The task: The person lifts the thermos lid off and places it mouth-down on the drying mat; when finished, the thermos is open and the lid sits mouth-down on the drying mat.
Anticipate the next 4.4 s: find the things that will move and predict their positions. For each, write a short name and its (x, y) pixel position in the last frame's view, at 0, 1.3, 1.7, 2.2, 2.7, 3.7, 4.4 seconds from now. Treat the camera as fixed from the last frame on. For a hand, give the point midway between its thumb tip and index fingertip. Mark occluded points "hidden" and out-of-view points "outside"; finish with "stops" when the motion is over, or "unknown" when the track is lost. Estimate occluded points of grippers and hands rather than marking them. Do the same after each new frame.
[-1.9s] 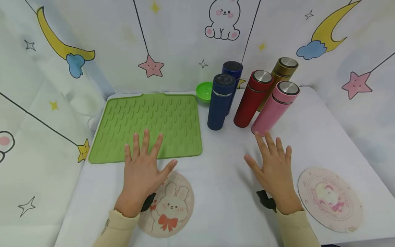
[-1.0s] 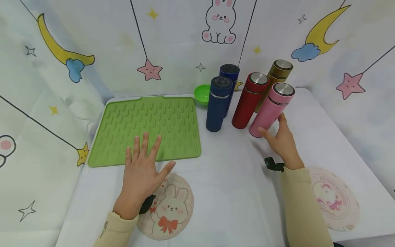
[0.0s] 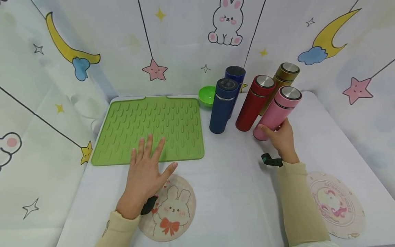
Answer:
pink thermos body: (272, 120) hidden hidden (228, 167) hidden hidden (224, 152)
pink thermos lid: (289, 96) (218, 184) (211, 168) (211, 166) (212, 197) (209, 196) (206, 161)
right hand: (269, 119) (210, 182) (210, 168) (210, 168) (208, 175) (206, 174) (214, 152)

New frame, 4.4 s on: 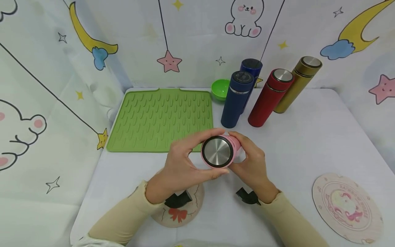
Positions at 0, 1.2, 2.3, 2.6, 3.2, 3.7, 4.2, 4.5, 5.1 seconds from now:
pink thermos body: (236, 146) (239, 154) (240, 147) (260, 141) (310, 139) (349, 137) (373, 134) stops
pink thermos lid: (218, 152) (224, 149) (196, 122) (182, 116) (150, 108) (141, 102) stops
left hand: (227, 154) (229, 153) (197, 122) (184, 115) (152, 106) (142, 101) stops
right hand: (225, 145) (223, 153) (236, 153) (254, 147) (303, 147) (338, 143) (364, 135) (368, 135) (377, 150)

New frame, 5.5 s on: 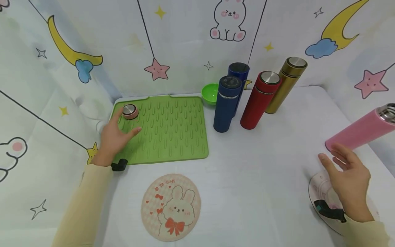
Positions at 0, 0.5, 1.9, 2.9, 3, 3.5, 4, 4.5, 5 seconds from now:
red thermos body: (257, 106) (257, 106) (255, 126) hidden hidden (230, 159) (231, 160) (231, 162) (231, 164)
red thermos lid: (268, 81) (268, 81) (267, 99) (213, 184) (213, 185) (212, 165) (219, 211) (218, 208) (211, 170)
left hand: (132, 117) (168, 145) (195, 164) (222, 183) (222, 185) (220, 163) (224, 204) (225, 202) (217, 169)
right hand: (330, 149) (277, 125) (252, 122) (212, 182) (212, 181) (219, 159) (215, 193) (214, 186) (220, 162)

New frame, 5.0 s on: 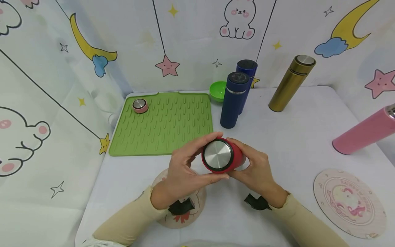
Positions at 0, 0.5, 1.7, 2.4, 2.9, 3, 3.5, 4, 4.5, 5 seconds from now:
red thermos body: (237, 156) hidden (238, 149) (237, 149) (244, 144) (247, 140) (270, 131) (302, 120) (321, 108) (335, 104)
red thermos lid: (218, 155) (227, 192) (220, 146) (216, 146) (199, 133) (196, 129) (180, 116) (167, 107) (164, 102) (159, 100)
left hand: (224, 157) (228, 192) (223, 150) (220, 150) (202, 135) (198, 130) (180, 115) (167, 106) (164, 100) (160, 99)
right hand: (226, 155) (222, 175) (228, 149) (229, 149) (241, 147) (244, 145) (266, 133) (297, 121) (317, 108) (332, 103)

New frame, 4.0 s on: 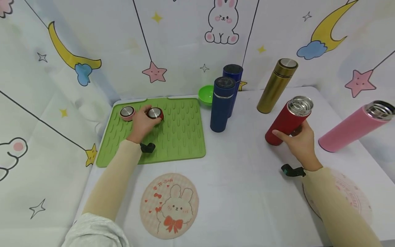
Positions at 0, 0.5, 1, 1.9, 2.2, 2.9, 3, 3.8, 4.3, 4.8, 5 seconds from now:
red thermos body: (288, 121) (305, 109) (317, 103) stops
red thermos lid: (155, 114) (152, 108) (147, 106) stops
gold thermos body: (273, 91) (273, 91) (273, 91) (273, 91) (273, 91) (273, 91) (273, 91) (273, 91) (275, 109) (247, 149) (231, 165)
gold thermos lid: (286, 67) (286, 67) (286, 67) (286, 67) (286, 67) (286, 67) (286, 67) (286, 68) (288, 86) (264, 136) (243, 159)
left hand: (156, 112) (152, 106) (148, 105) (149, 106) (149, 104) (171, 155) (172, 160) (183, 171) (190, 174) (207, 178) (215, 177)
right hand: (283, 122) (302, 108) (315, 104) (315, 107) (311, 112) (283, 100) (280, 96) (272, 91) (273, 108) (245, 149) (230, 166)

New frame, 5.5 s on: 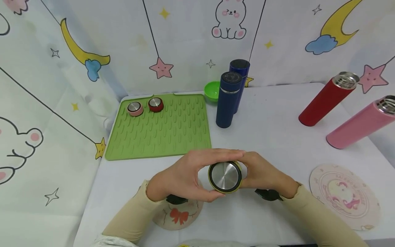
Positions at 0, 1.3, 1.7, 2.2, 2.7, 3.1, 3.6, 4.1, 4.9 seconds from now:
gold thermos lid: (225, 176) (224, 177) (222, 183) (223, 164) (223, 156) (232, 176) (228, 188) (225, 159) (223, 186)
left hand: (235, 175) (231, 179) (231, 184) (230, 166) (230, 159) (231, 175) (234, 190) (231, 162) (236, 188)
right hand: (226, 175) (224, 179) (223, 181) (224, 164) (228, 150) (223, 171) (222, 172) (228, 150) (221, 170)

